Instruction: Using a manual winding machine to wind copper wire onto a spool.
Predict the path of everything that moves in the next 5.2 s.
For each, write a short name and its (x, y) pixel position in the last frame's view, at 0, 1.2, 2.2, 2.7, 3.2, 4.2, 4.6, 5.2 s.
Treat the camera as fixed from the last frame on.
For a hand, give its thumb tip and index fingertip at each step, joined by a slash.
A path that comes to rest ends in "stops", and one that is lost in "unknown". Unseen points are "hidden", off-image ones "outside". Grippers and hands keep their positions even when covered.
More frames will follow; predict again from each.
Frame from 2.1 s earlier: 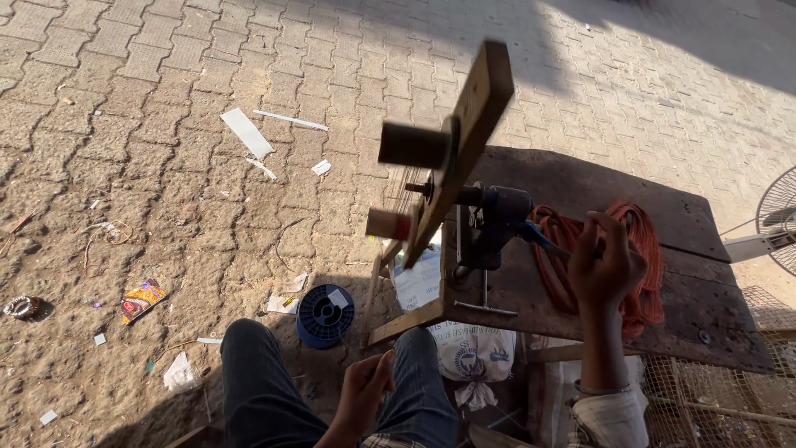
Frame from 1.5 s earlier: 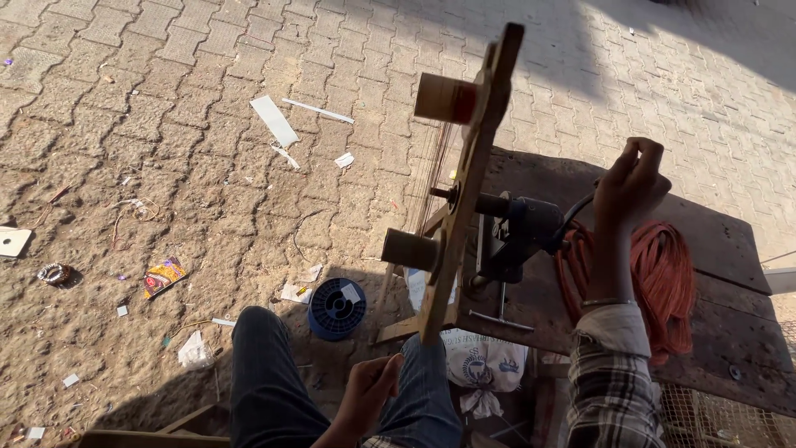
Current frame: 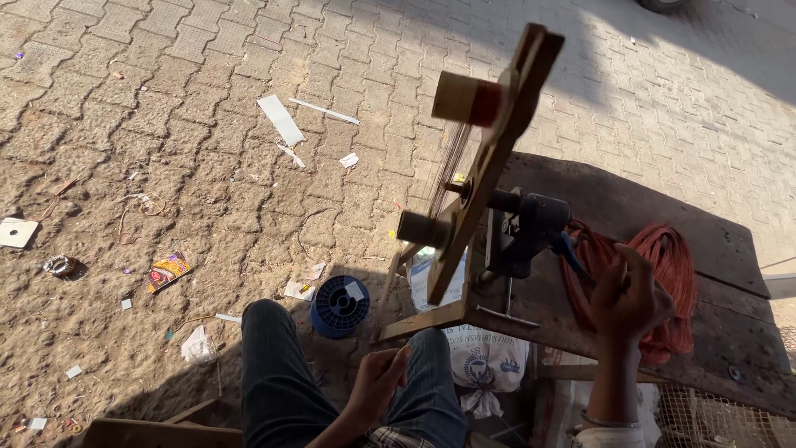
wooden winding arm with two bobbins: (479, 187) (475, 197) (475, 197) (477, 195) (489, 217) (473, 190) (480, 188) (483, 190)
metal crank handle: (585, 274) (575, 231) (575, 281) (613, 231) (586, 205) (557, 277) (606, 270) (612, 197)
small copper wire coil: (448, 172) (448, 177) (439, 195) (443, 193) (448, 187) (438, 189) (445, 190) (451, 173)
right hand: (622, 253)/(621, 247) (576, 208)/(573, 202) (595, 258)/(597, 287) (688, 189)/(657, 196) (608, 177)/(597, 174) (561, 288)/(568, 314) (653, 237)/(639, 268) (657, 156)/(631, 174)

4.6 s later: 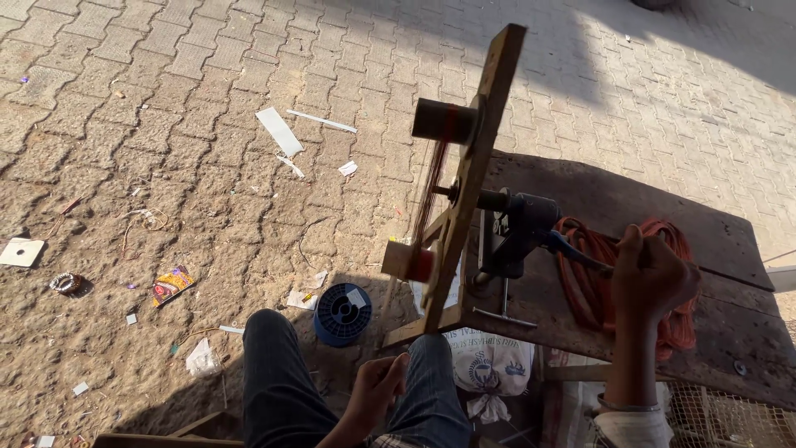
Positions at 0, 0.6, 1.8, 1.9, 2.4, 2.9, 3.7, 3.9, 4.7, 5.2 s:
wooden winding arm with two bobbins: (466, 189) (471, 191) (449, 195) (449, 197) (462, 195) (471, 187) (461, 184) (465, 180) (472, 180) (462, 210)
metal crank handle: (595, 264) (598, 192) (552, 279) (562, 283) (605, 215) (563, 210) (550, 281) (562, 282) (597, 191) (561, 233)
small copper wire coil: (432, 193) (438, 176) (418, 180) (414, 199) (432, 179) (427, 193) (423, 186) (421, 187) (435, 176) (428, 192)
right hand: (638, 229)/(626, 261) (639, 149)/(616, 168) (575, 271)/(577, 303) (593, 258)/(589, 296) (658, 168)/(630, 188) (582, 178)/(576, 186) (566, 280)/(567, 287) (590, 267)/(588, 298) (638, 173)/(613, 183) (565, 208)/(568, 207)

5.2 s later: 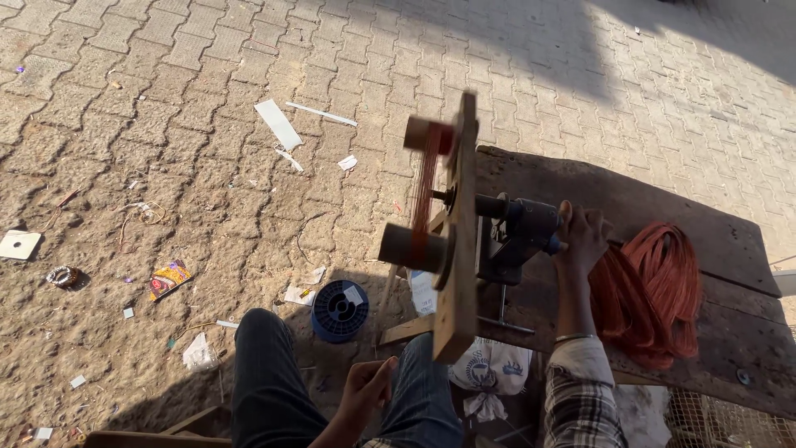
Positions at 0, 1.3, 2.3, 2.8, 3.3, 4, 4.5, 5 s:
wooden winding arm with two bobbins: (460, 212) (463, 191) (472, 186) (461, 193) (467, 191) (473, 196) (468, 208) (498, 202)
metal crank handle: (560, 239) (605, 235) (553, 248) (552, 293) (605, 240) (566, 242) (542, 278) (587, 282)
small copper wire coil: (425, 193) (422, 192) (425, 193) (427, 172) (428, 192) (438, 179) (429, 197) (440, 194)
right hand: (565, 213)/(568, 212) (665, 192)/(636, 216) (548, 251)/(556, 253) (582, 291)/(579, 309) (667, 217)/(636, 236) (572, 197)/(573, 223) (553, 280)/(558, 282) (636, 265)/(614, 294)

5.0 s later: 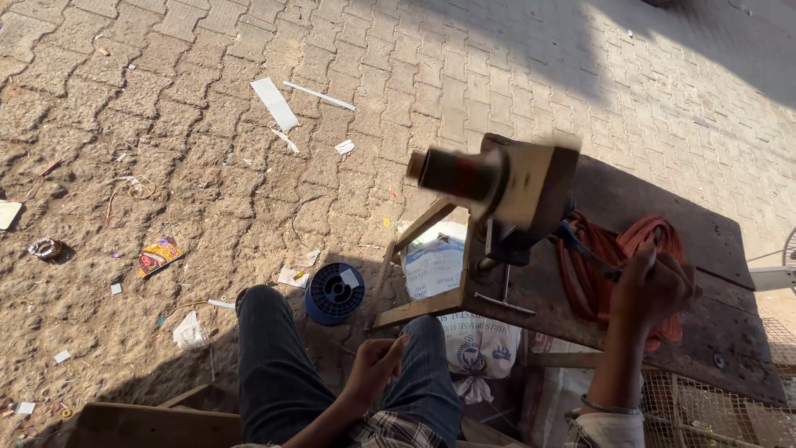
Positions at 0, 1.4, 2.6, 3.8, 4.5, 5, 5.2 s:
wooden winding arm with two bobbins: (516, 187) (478, 183) (482, 191) (477, 174) (487, 174) (474, 187) (482, 213)
metal crank handle: (601, 265) (549, 260) (594, 181) (581, 270) (597, 181) (567, 233) (551, 253)
small copper wire coil: (463, 175) (444, 177) (449, 182) (443, 156) (449, 172) (444, 167) (445, 177)
right hand: (650, 249)/(626, 277) (562, 259)/(564, 269) (637, 152)/(624, 180) (630, 252)/(615, 283) (637, 157)/(620, 183) (560, 228)/(567, 229) (561, 255)/(561, 263)

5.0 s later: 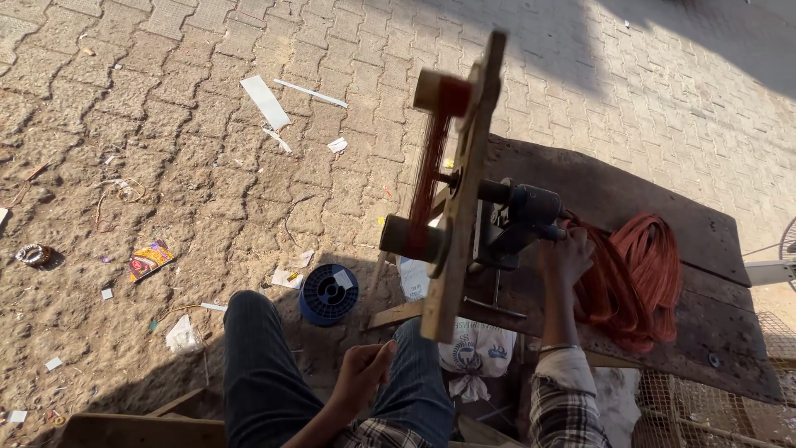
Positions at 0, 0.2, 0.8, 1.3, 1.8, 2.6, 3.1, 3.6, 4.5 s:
wooden winding arm with two bobbins: (463, 187) (470, 213) (474, 173) (472, 184) (488, 216) (497, 191) (468, 211) (486, 207) (435, 188)
metal crank handle: (556, 233) (540, 254) (589, 262) (592, 186) (565, 236) (551, 254) (542, 266) stops
small copper wire coil: (430, 168) (431, 178) (427, 173) (436, 164) (447, 199) (436, 186) (430, 195) (428, 194) hidden
left hand: (389, 345)/(379, 378) (391, 347)/(380, 379) (394, 352)/(381, 385) (398, 353)/(386, 388) (399, 314)/(386, 349) (395, 288)/(389, 324) (387, 289)/(392, 288) (450, 235)/(463, 194) (422, 145)/(431, 128)
right hand: (548, 228)/(556, 229) (549, 256)/(550, 263) (640, 250)/(621, 278) (640, 161)/(622, 184) (570, 208)/(568, 235) (492, 266)/(531, 248) (495, 245)/(495, 235) (519, 209)/(536, 204) (443, 145)/(464, 146)

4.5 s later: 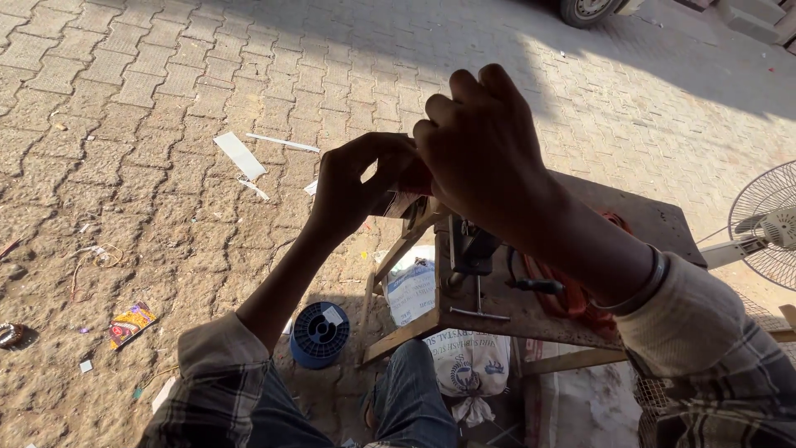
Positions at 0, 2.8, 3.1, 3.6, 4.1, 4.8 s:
wooden winding arm with two bobbins: (420, 199) (442, 105) (411, 47) (412, 132) (449, 121) (449, 121)
small copper wire coil: hidden (402, 117) (363, 148) (355, 162) (371, 172) (311, 209)
left hand: (403, 162)/(409, 146) (357, 388)/(368, 391) (362, 195)/(366, 199) (386, 109)/(382, 113) (402, 86)/(375, 100) (280, 124)/(291, 179)
right hand: (422, 159)/(441, 157) (546, 156)/(533, 159) (436, 184)/(433, 187) (385, 228)/(371, 236) (388, 213)/(371, 203) (359, 240)/(353, 236)

